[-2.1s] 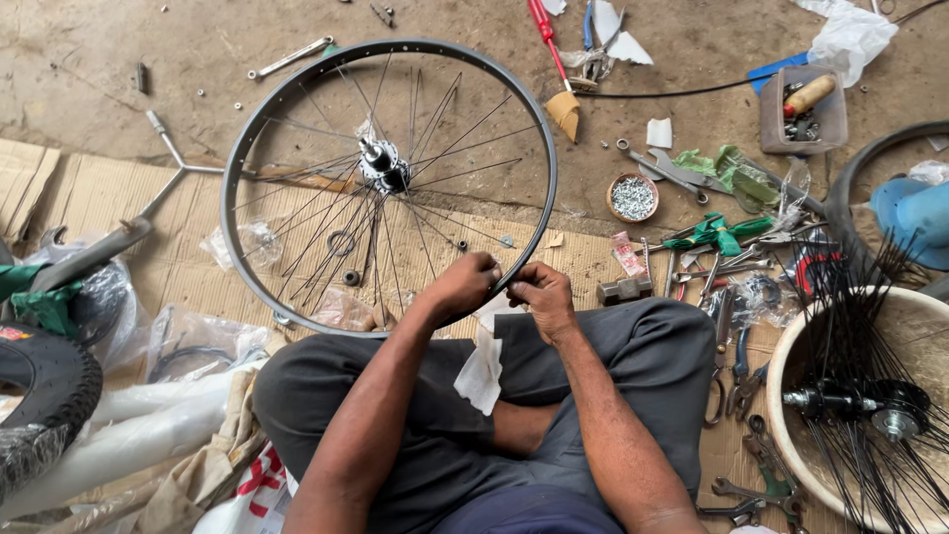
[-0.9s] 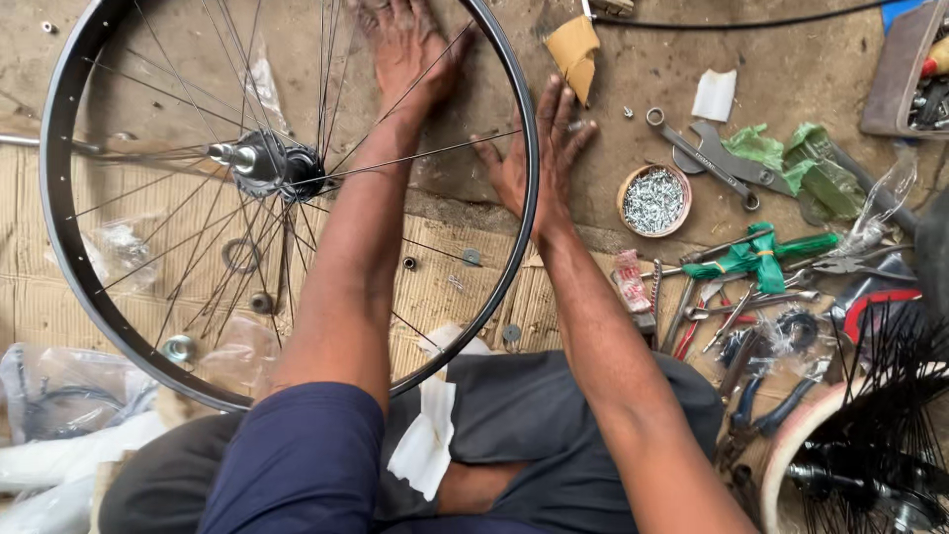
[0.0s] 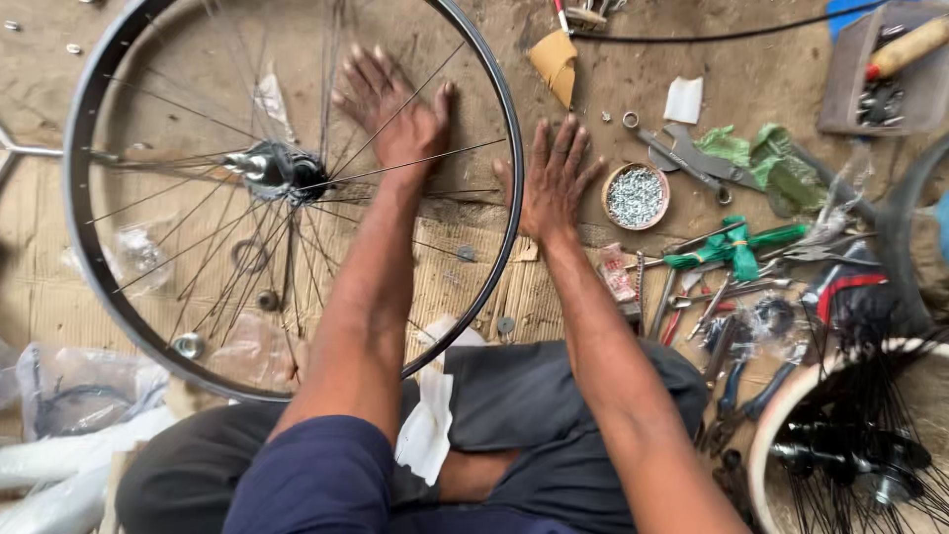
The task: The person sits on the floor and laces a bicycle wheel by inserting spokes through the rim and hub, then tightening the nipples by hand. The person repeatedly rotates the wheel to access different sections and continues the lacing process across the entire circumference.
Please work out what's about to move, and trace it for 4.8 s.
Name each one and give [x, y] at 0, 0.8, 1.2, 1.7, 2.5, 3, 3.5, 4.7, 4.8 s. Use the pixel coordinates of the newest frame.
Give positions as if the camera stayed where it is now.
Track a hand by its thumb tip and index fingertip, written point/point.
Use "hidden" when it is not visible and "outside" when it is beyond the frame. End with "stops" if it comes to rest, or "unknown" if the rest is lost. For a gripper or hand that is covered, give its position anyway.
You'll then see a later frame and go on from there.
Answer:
black spoked bicycle wheel: [292, 175] [286, 176] [296, 204] [323, 171] [322, 173] [309, 181] [315, 183] [315, 180] [306, 204]
left hand: [446, 84]/[370, 48] [469, 249]/[477, 241] [461, 354]/[447, 333] [383, 233]/[380, 227] [371, 230]/[367, 227] [371, 233]/[369, 227] [381, 234]/[373, 229] [383, 213]/[379, 217] [392, 226]/[380, 221]
right hand: [495, 167]/[548, 115] [544, 164]/[562, 134] [441, 212]/[437, 201] [426, 301]/[419, 290] [404, 126]/[399, 124] [444, 179]/[436, 175] [408, 227]/[412, 243] [392, 269]/[393, 251] [399, 306]/[402, 291]

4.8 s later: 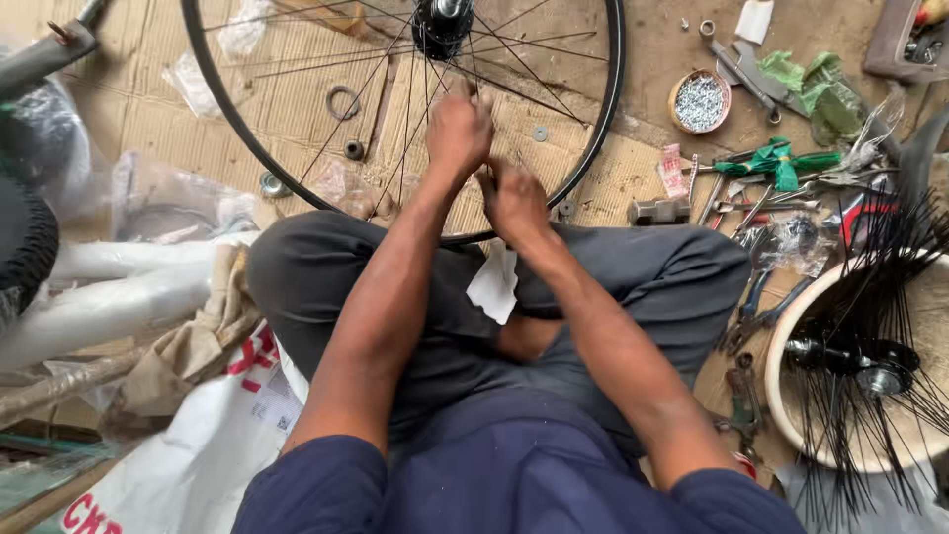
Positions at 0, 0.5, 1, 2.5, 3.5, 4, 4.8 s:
black spoked bicycle wheel: [412, 59] [409, 33] [427, 67] [408, 101] [406, 109] [404, 106] [408, 54]
left hand: [485, 99]/[470, 95] [499, 200]/[487, 190] [543, 153]/[531, 149] [539, 143]/[528, 147] [539, 149]/[523, 142] [536, 154]/[521, 143] [542, 166]/[529, 172]
right hand: [483, 174]/[485, 162] [724, 92]/[742, 73] [688, 94]/[695, 68] [579, 193]/[580, 188] [541, 184]/[549, 179] stops

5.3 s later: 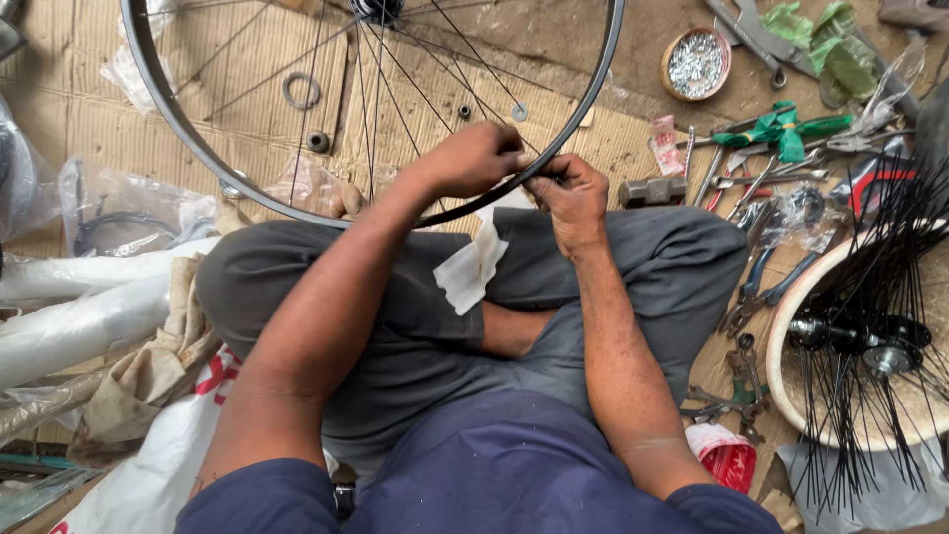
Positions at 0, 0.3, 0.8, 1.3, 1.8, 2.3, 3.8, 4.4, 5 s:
black spoked bicycle wheel: [371, 59] [367, 66] [370, 68] [373, 68] [374, 86] [354, 92] [369, 82] [362, 61] [365, 66]
left hand: [525, 160]/[512, 162] [521, 158]/[507, 164] [512, 159]/[507, 165] [524, 155]/[496, 179] [499, 130]/[495, 141] [506, 141]/[493, 150] [503, 155]/[490, 163] [504, 151]/[487, 164] [502, 142]/[484, 155]
right hand: [529, 178]/[535, 175] [526, 180]/[532, 175] [588, 162]/[584, 148] [600, 162]/[598, 149] [533, 173]/[531, 173] [535, 187]/[536, 177] [506, 178]/[522, 173] [506, 178]/[517, 169] [512, 169]/[520, 161]

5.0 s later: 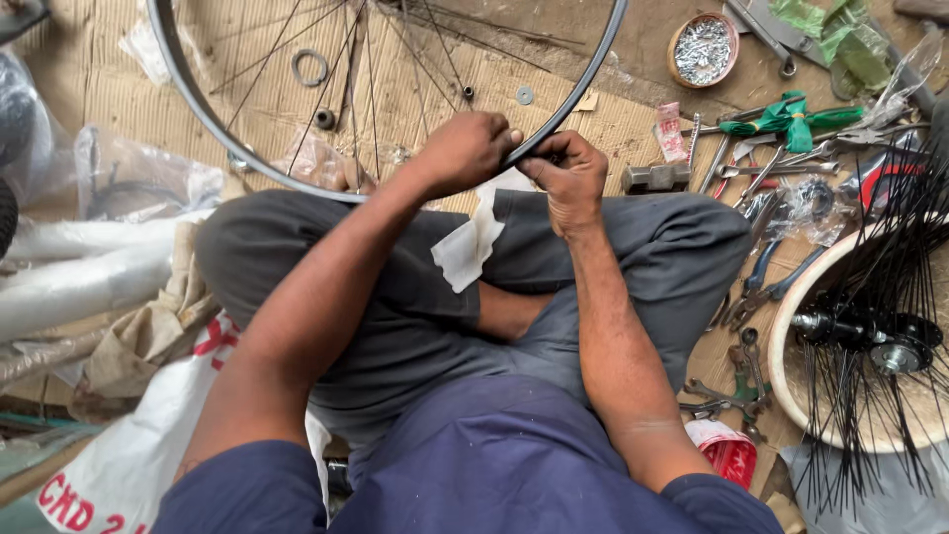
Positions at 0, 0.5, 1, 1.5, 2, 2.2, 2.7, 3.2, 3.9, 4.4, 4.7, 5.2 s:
black spoked bicycle wheel: [385, 50] [382, 50] [387, 62] [393, 47] [393, 33] [383, 27] [370, 2] outside [381, 14] [387, 23] [380, 7] outside
left hand: [518, 131]/[500, 144] [519, 141]/[502, 145] [514, 138]/[509, 145] [518, 140]/[495, 156] [420, 182]/[416, 189] [442, 98]/[442, 67] outside/[454, 8] [439, 62]/[415, 5] [418, 38]/[416, 18] [459, 23]/[450, 9] [450, 4]/outside outside
right hand: [526, 158]/[535, 150] [523, 160]/[533, 155] [525, 160]/[537, 155] [520, 166]/[526, 157] [575, 121]/[577, 133] [548, 138]/[562, 141] [540, 139]/[555, 142] [546, 136]/[559, 140] [549, 138]/[563, 142] [564, 119]/[569, 126] [553, 122]/[561, 131] [549, 123]/[557, 132]

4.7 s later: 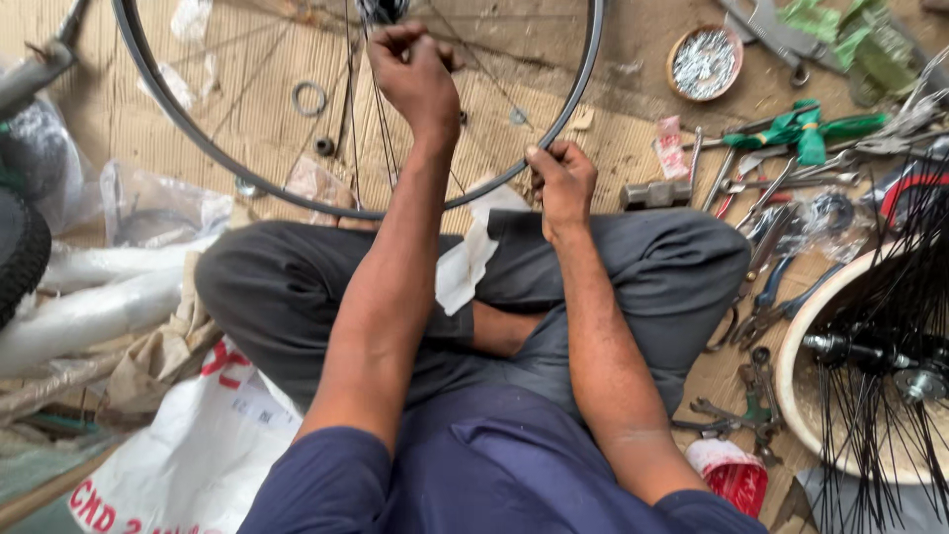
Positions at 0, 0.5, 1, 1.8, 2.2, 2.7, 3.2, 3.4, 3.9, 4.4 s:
black spoked bicycle wheel: [359, 53] [355, 34] [368, 68] [367, 97] [356, 103] [363, 107] [363, 108] [367, 110] [373, 93] [359, 92]
handful of silver spoke nipples: hidden hidden hidden [565, 177] [523, 198] hidden hidden hidden hidden hidden
left hand: [426, 46]/[410, 36] [403, 34]/[415, 39] [395, 54]/[411, 52] [488, 161]/[478, 159] [494, 140]/[484, 140] [495, 142]/[484, 146] [493, 142]/[483, 147] [496, 143]/[481, 150] [492, 161]/[485, 160] [502, 153]/[490, 159]
right hand: [532, 150]/[541, 158] [529, 151]/[538, 159] [536, 150]/[542, 154] [580, 155]/[576, 142] [526, 180]/[530, 174] [513, 179]/[520, 171] [497, 178]/[509, 178] stops

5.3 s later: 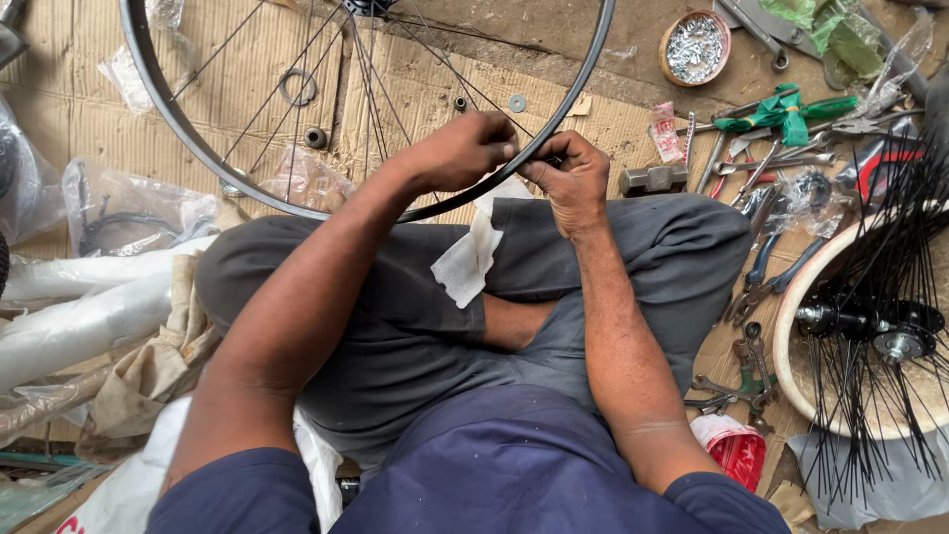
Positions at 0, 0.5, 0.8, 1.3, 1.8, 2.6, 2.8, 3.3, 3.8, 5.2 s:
black spoked bicycle wheel: [366, 56] [375, 53] [367, 49] [385, 66] [378, 63] [371, 78] [371, 76] [376, 67] [373, 65] [374, 18]
left hand: [520, 142]/[510, 148] [526, 142]/[507, 164] [522, 135]/[510, 152] [460, 168]/[434, 168] [476, 144]/[464, 150] [504, 134]/[493, 138] [502, 136]/[491, 139] [505, 146]/[491, 137] [511, 139]/[503, 145] [509, 144]/[504, 150]
right hand: [522, 164]/[534, 156] [522, 165]/[534, 157] [591, 143]/[585, 133] [585, 139]/[579, 132] [544, 160]/[544, 151] [506, 168]/[517, 164] [507, 167]/[518, 164] [504, 168]/[523, 162] [513, 168]/[526, 159] [514, 167]/[526, 160]

